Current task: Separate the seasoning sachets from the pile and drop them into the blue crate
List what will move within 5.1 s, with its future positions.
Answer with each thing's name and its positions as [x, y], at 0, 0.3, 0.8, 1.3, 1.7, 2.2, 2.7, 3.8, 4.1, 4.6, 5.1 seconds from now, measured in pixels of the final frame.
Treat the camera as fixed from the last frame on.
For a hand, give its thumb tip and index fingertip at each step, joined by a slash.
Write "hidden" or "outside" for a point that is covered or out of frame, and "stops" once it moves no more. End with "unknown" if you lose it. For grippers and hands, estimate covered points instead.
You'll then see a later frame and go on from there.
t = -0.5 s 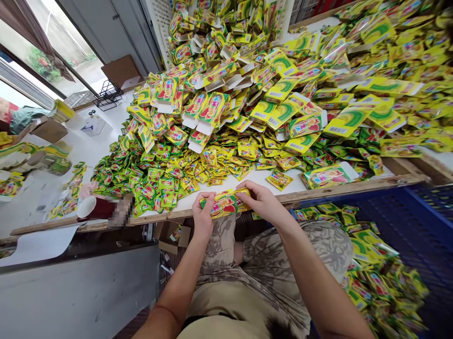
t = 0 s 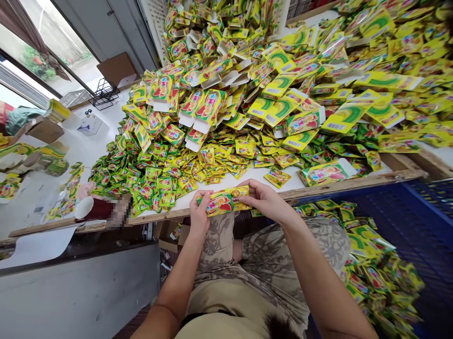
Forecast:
yellow-green seasoning carton: [218, 202] [219, 201] [220, 205] [221, 204] [221, 204] [223, 206] [222, 205] [222, 202] [226, 189] [229, 176] [226, 187]
left hand: [210, 193]/[210, 197] [210, 191]/[211, 195] [211, 194]/[213, 197] [213, 194]/[214, 197] [214, 194]/[216, 196] [225, 204]/[218, 198] [223, 202]/[215, 196] [228, 202]/[214, 192] [225, 190]/[215, 186] [233, 185]/[223, 179] [226, 183]/[222, 179]
right hand: [237, 198]/[238, 191] [234, 196]/[235, 191] [235, 200]/[245, 200] [236, 202]/[240, 198] [235, 202]/[240, 202] [237, 201]/[241, 202] [239, 199]/[244, 198] [241, 200]/[236, 197] [240, 191]/[242, 179] [236, 175]/[240, 169] [232, 179]/[233, 178]

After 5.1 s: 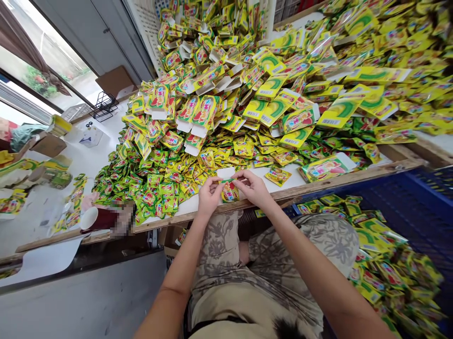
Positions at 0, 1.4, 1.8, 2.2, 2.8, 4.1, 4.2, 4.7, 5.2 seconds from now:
bunch of small seasoning sachets: hidden hidden hidden [187, 190] [205, 165] [217, 187] [218, 186] [220, 192] [220, 196]
left hand: [227, 184]/[223, 180] [227, 188]/[224, 181] [227, 188]/[225, 185] [193, 186]/[193, 183] [208, 164]/[205, 155] [210, 186]/[214, 180] [209, 184]/[213, 181] [227, 194]/[223, 183] [229, 199]/[221, 190]

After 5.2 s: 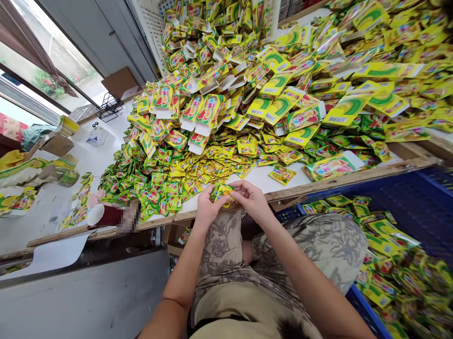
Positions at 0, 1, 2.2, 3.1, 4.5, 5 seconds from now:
bunch of small seasoning sachets: [224, 194] [224, 197] [233, 191] [249, 184] [248, 172] [241, 172]
yellow-green seasoning carton: [192, 110] [192, 110] [192, 110] [198, 154] [201, 169] [201, 169]
left hand: [232, 197]/[224, 188] [230, 203]/[221, 183] [216, 177]/[214, 175] [189, 165]/[194, 160] [240, 191]/[231, 180] [238, 187]/[237, 182]
right hand: [229, 193]/[229, 186] [224, 196]/[222, 193] [227, 194]/[233, 193] [240, 185]/[242, 181] [239, 175]/[244, 169] [238, 177]/[236, 171]

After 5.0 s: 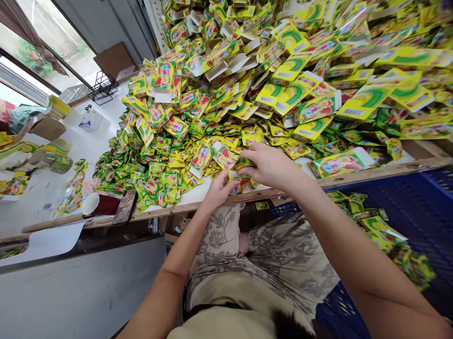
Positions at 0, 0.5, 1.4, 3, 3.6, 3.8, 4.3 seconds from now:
bunch of small seasoning sachets: [244, 165] [236, 168] [231, 165] hidden hidden hidden hidden
yellow-green seasoning carton: [235, 182] [235, 183] [232, 182] [230, 177] [229, 184] [229, 191] [228, 194]
left hand: [240, 181]/[240, 175] [236, 179]/[238, 176] [233, 174]/[226, 170] [245, 186]/[229, 167] [211, 175]/[216, 171] [210, 177]/[221, 177] [218, 184]/[220, 184]
right hand: [241, 170]/[239, 163] [239, 167]/[236, 168] [239, 167]/[235, 168] [237, 179]/[240, 181] [243, 187]/[241, 188] [241, 196]/[237, 201] [245, 199]/[241, 199]

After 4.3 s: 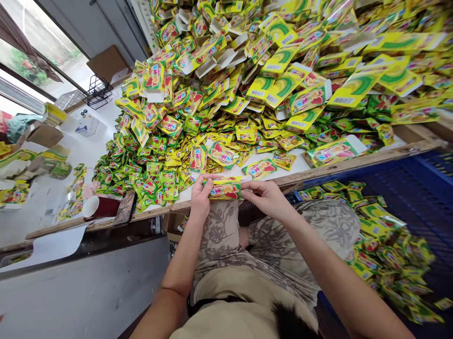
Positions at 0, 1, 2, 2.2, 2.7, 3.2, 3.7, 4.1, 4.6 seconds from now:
yellow-green seasoning carton: [224, 188] [233, 194] [236, 194] [237, 193] [237, 194] [229, 177] [228, 174] [223, 176] [223, 178]
left hand: [213, 179]/[216, 179] [232, 192]/[225, 182] [241, 198]/[230, 183] [240, 196]/[228, 182] [242, 197]/[230, 184] [234, 182]/[223, 179] [234, 180]/[225, 171] [218, 169]/[222, 166] [221, 168]/[229, 166]
right hand: [241, 192]/[237, 193] [244, 193]/[244, 197] [245, 196]/[245, 201] [251, 195]/[256, 201] [243, 197]/[246, 203] [240, 177]/[233, 163] [229, 173]/[226, 157] [227, 175]/[228, 169] [228, 174]/[227, 170]

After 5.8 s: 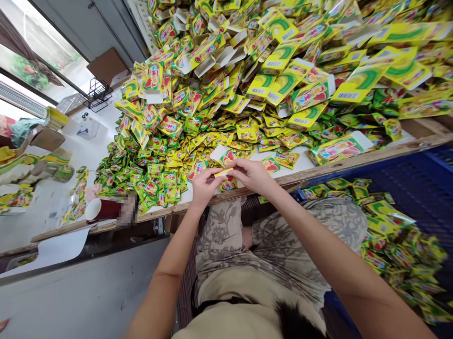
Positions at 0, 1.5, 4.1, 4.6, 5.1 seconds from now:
yellow-green seasoning carton: [197, 169] [197, 169] [224, 154] [310, 129] [312, 131]
yellow-green seasoning carton: [226, 157] [226, 157] [231, 148] [324, 118] [327, 122]
yellow-green seasoning carton: [269, 166] [269, 166] [269, 166] [269, 166] [254, 168]
right hand: [227, 173]/[226, 171] [232, 176]/[224, 170] [228, 164]/[228, 139] [293, 143]/[338, 111] [255, 167]/[251, 155]

